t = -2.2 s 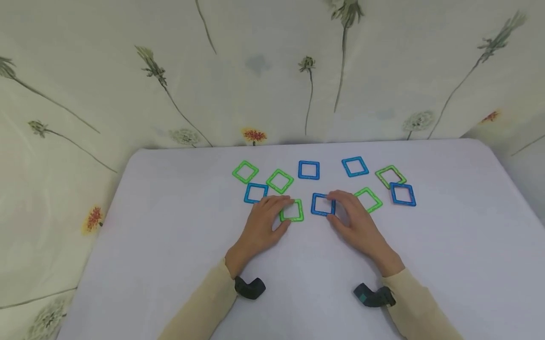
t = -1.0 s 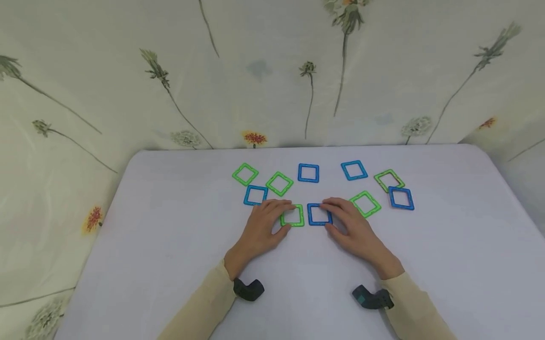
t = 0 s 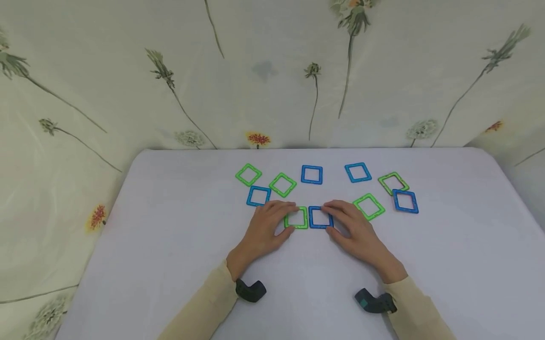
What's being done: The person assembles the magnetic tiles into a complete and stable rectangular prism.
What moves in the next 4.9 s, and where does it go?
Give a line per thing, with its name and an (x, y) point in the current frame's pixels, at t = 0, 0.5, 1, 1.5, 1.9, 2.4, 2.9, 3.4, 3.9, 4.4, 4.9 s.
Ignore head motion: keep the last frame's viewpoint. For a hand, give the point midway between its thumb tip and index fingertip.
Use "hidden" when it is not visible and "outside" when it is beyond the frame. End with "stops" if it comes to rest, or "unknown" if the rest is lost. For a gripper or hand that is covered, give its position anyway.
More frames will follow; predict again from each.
green square magnetic tile: (283, 185) (283, 185) (283, 185) (283, 185) (283, 185) (283, 185) (283, 185) (284, 184) (283, 183) (283, 178) (278, 171)
left hand: (306, 217) (307, 217) (307, 217) (307, 216) (304, 212) (292, 199) (297, 186) (297, 190) (296, 190) (295, 186) (287, 178)

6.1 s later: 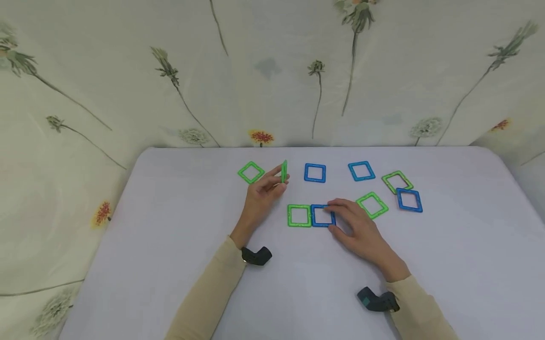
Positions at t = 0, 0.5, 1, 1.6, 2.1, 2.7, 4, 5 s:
green square magnetic tile: (284, 172) (285, 174) (289, 183) (290, 189) (285, 196) (284, 205) (287, 210) (288, 211)
left hand: (295, 183) (298, 188) (300, 197) (300, 195) (298, 194) (297, 204) (299, 209) (300, 210)

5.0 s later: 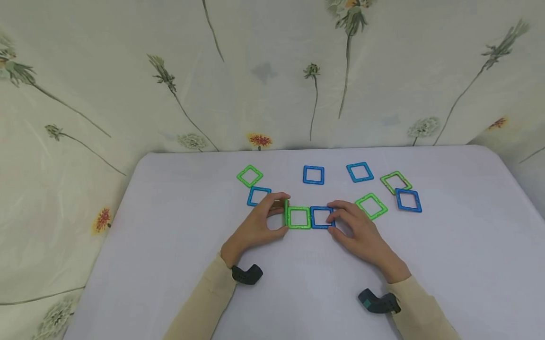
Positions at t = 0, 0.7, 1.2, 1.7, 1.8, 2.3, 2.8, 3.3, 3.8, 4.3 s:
right hand: (337, 225) (337, 225) (338, 225) (337, 225) (337, 224) (337, 225) (337, 224) (353, 210) (410, 194) (417, 198)

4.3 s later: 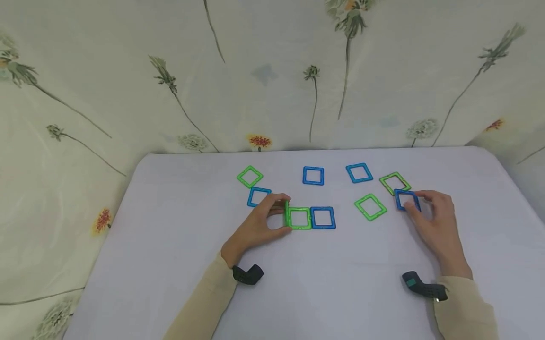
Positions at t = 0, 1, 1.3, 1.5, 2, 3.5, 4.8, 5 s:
blue and brown square magnetic tile: (407, 200) (410, 198) (416, 196) (416, 194) (425, 196) (425, 201) (391, 195) (385, 196)
right hand: (416, 198) (413, 204) (419, 201) (422, 199) (439, 195) (441, 192) (412, 194) (404, 195)

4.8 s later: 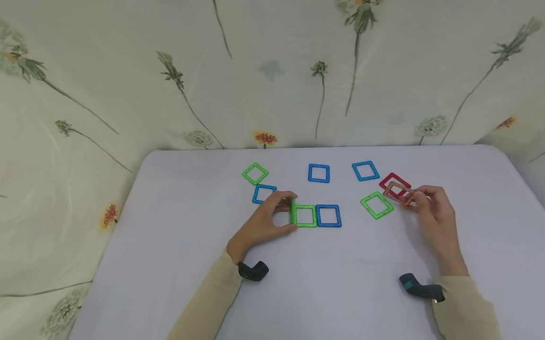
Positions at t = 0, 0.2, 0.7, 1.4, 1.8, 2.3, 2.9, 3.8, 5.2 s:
green square magnetic tile: (305, 216) (304, 216) (305, 211) (306, 207) stops
green square magnetic tile: (293, 212) (293, 211) (293, 207) (295, 202) stops
blue and brown square magnetic tile: (399, 194) (392, 195) (380, 197) (364, 191) (359, 189) (344, 185) (334, 186) (326, 187) (316, 187)
left hand: (306, 211) (306, 211) (305, 207) (309, 201) stops
right hand: (420, 193) (412, 193) (399, 193) (385, 186) (379, 183) (365, 181) (355, 180) (346, 179) (336, 180)

